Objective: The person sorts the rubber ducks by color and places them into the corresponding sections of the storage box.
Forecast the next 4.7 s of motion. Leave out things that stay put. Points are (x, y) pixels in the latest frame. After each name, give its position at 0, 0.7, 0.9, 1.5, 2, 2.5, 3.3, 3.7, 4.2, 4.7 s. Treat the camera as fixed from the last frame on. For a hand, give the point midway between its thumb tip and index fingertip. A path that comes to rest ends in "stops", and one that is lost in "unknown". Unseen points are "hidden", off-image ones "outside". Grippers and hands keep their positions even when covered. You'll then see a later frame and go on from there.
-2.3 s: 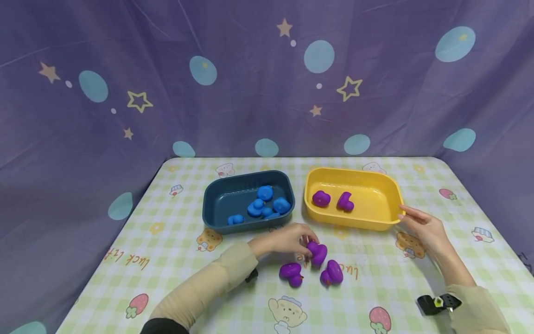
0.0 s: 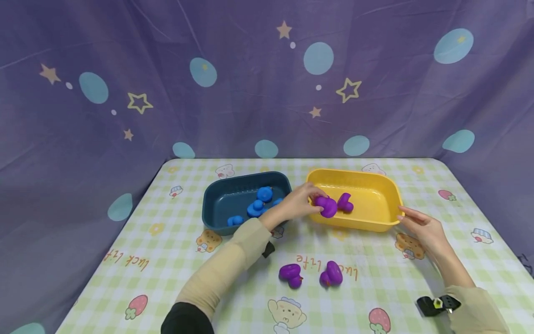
left hand: (319, 204) (320, 200) (321, 200) (322, 203) (320, 202) (317, 208) (307, 228) (303, 242) (299, 258) (297, 270)

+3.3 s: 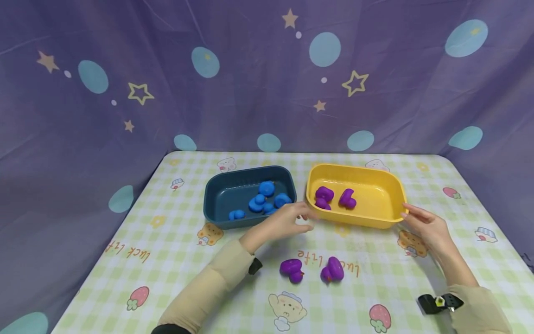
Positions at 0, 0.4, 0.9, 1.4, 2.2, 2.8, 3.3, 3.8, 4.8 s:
purple rubber duck: (292, 270) (292, 270) (292, 270) (292, 270) (295, 270) (295, 271) (296, 271) (296, 267) (306, 233)
left hand: (310, 224) (305, 238) (301, 255) (299, 267) (297, 276) (297, 278) (293, 279) (294, 275) (307, 239)

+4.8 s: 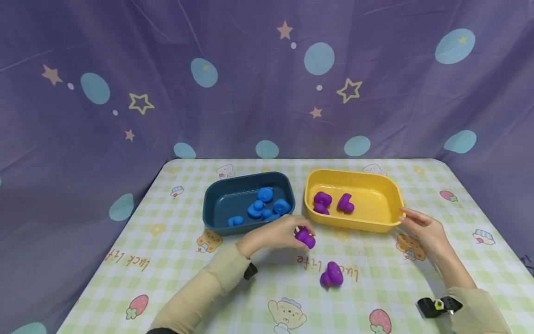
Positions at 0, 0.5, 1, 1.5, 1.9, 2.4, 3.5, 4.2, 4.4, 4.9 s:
purple rubber duck: (305, 238) (311, 225) (318, 212) (325, 202) (333, 200) (338, 200) (347, 213) stops
left hand: (306, 243) (312, 230) (319, 216) (325, 205) (333, 202) (339, 202) (335, 205) (333, 211) (333, 214) (331, 226)

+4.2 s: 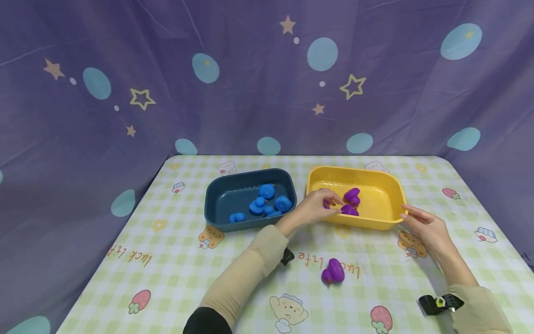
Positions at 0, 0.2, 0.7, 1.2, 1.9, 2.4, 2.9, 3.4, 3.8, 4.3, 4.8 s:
purple rubber duck: (334, 271) (334, 271) (334, 271) (334, 271) (334, 271) (334, 271) (334, 271) (335, 272) (335, 272) (336, 269) (337, 259)
left hand: (335, 209) (336, 212) (333, 224) (331, 241) (330, 257) (331, 265) (331, 270) (332, 272) (332, 274) (332, 269) (333, 260)

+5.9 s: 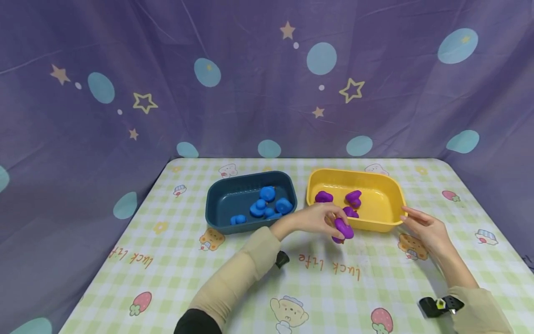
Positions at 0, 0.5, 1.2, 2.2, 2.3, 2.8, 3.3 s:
purple rubber duck: (342, 230) (345, 218) (344, 201) (340, 190) (339, 190) (342, 200) (342, 200)
left hand: (339, 231) (341, 220) (340, 201) (338, 190) (338, 190) (336, 185) (332, 189)

